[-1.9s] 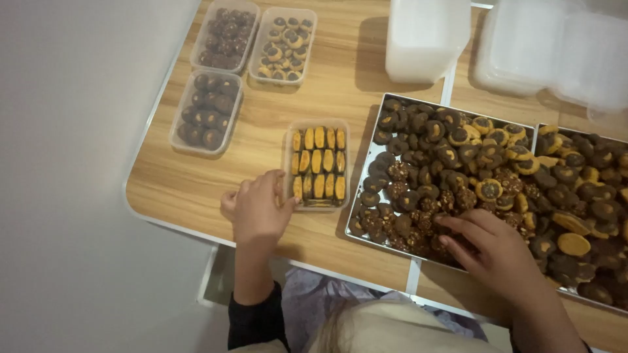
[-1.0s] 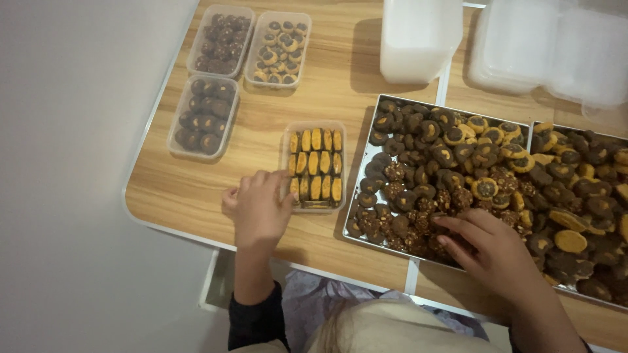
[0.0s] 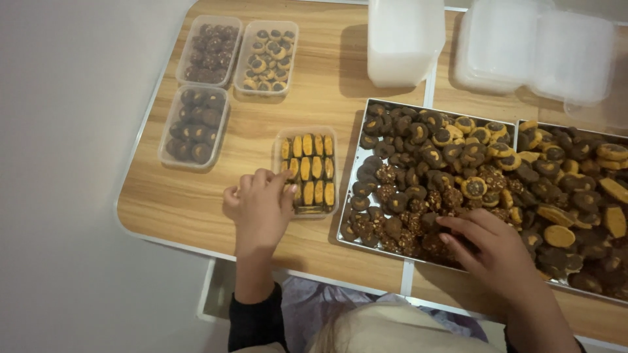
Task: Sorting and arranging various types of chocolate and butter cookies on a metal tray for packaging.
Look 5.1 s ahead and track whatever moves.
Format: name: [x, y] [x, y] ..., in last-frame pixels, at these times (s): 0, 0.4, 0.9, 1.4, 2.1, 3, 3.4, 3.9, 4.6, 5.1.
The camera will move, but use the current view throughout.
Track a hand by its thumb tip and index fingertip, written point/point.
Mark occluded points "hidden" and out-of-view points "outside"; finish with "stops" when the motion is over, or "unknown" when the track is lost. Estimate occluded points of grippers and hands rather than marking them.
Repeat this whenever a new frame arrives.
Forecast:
oval yellow sandwich cookie: [614, 189] [614, 189] [614, 189] [614, 189] [614, 189] [614, 189] [614, 189] [614, 189] outside [620, 228]
left hand: [290, 186]/[291, 177] [292, 184]/[294, 176] [291, 181]/[298, 173] [288, 181]/[295, 173] [290, 168]/[281, 154] [399, 224]/[405, 209] [399, 223]/[403, 213] [387, 218]/[392, 215] [374, 216]/[373, 217] [373, 214]/[372, 214]
right hand: [445, 239]/[438, 220] [443, 239]/[438, 220] [445, 239]/[438, 221] [445, 239]/[439, 220] [486, 234]/[482, 215] outside [572, 225]/[582, 210] outside outside [608, 238]/[621, 232]

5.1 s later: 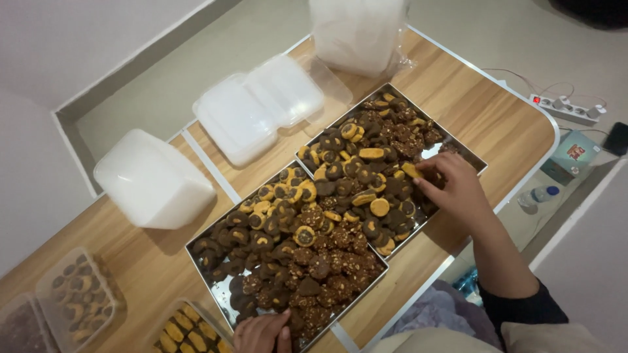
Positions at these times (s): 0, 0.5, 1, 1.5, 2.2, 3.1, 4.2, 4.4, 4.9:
right hand: [415, 180]/[417, 168] [444, 159]/[441, 154] [471, 161]/[461, 155] [486, 154]/[472, 146] [441, 145]/[428, 130] [431, 132]/[418, 121] [432, 144]/[432, 146] [430, 147]/[431, 145] [406, 153]/[407, 126]

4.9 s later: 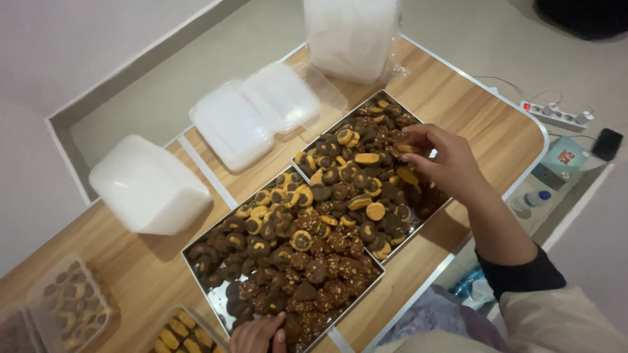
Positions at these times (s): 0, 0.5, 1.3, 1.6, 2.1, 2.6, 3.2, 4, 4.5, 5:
yellow sandwich cookie with chocolate filling: [405, 148] [338, 211] [309, 258] [310, 278] [308, 316] outside outside outside outside outside
left hand: [279, 324]/[285, 313] [280, 334]/[286, 320] [281, 346]/[284, 333] [292, 337]/[285, 319] [302, 337]/[296, 330] outside outside outside outside [276, 323]/[280, 310]
right hand: [403, 158]/[404, 131] [338, 221]/[338, 205] [319, 263]/[309, 249] [321, 281]/[311, 270] [329, 303]/[320, 293] [334, 253]/[329, 245] [335, 251]/[327, 242] [337, 236]/[332, 231] [336, 244]/[334, 241] [329, 256]/[325, 251]

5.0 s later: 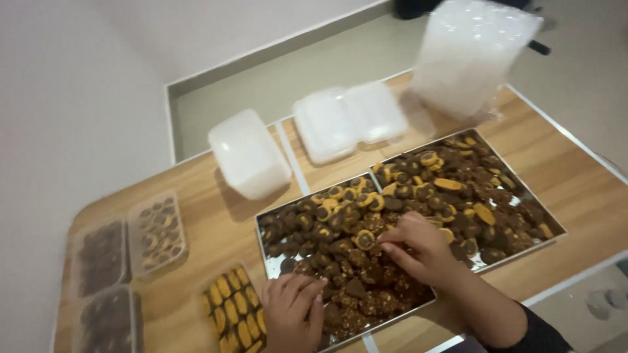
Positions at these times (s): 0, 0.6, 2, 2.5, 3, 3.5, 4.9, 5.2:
left hand: [319, 291]/[324, 282] [318, 286]/[322, 273] [322, 283]/[327, 274] [326, 285]/[329, 273] [338, 291]/[334, 267] [334, 292]/[334, 269] [298, 274]/[303, 252] [302, 275]/[304, 253]
right hand: [385, 246]/[381, 243] [374, 240]/[369, 243] [373, 243]/[370, 241] [374, 240]/[367, 233] [367, 246]/[360, 232] stops

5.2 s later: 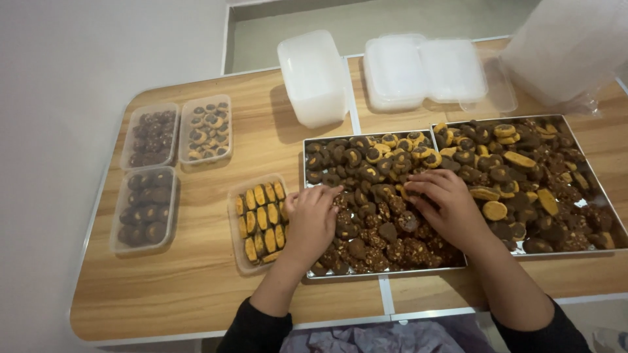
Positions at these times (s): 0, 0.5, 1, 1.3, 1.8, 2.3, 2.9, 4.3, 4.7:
left hand: [334, 210]/[341, 191] [337, 214]/[345, 189] [337, 209]/[341, 183] [336, 209]/[339, 181] [354, 226]/[356, 209] [338, 209]/[342, 200] [336, 207]/[340, 189] [344, 211]/[349, 198] [389, 235]/[386, 215]
right hand: [412, 197]/[404, 186] [414, 198]/[404, 185] [411, 203]/[404, 183] [409, 204]/[406, 182] [401, 211]/[399, 190] [395, 218]/[399, 206] [395, 217]/[395, 203] [397, 210]/[395, 198] [390, 234]/[386, 214]

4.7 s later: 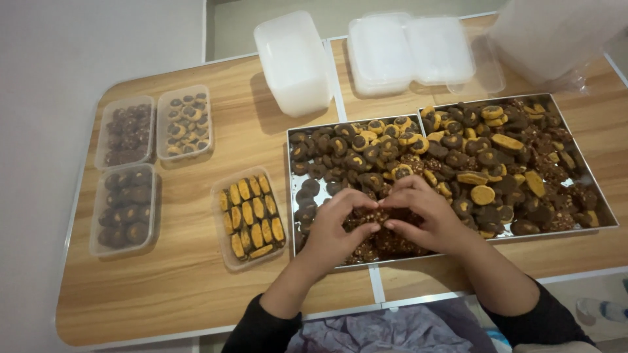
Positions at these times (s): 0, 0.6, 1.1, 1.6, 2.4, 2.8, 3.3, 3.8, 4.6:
left hand: [382, 226]/[379, 205] [332, 215]/[332, 204] [335, 217]/[336, 204] [376, 235]/[369, 218] [365, 214]/[361, 216] [376, 227]/[372, 226] [376, 232]/[373, 223] [357, 210]/[355, 206] [345, 163]/[346, 139]
right hand: [384, 224]/[379, 204] [401, 197]/[396, 194] [400, 192]/[398, 189] [383, 232]/[383, 216] [401, 224]/[402, 212] [425, 210]/[413, 204] [435, 213]/[428, 205] [437, 192]/[425, 189] [430, 187]/[425, 185]

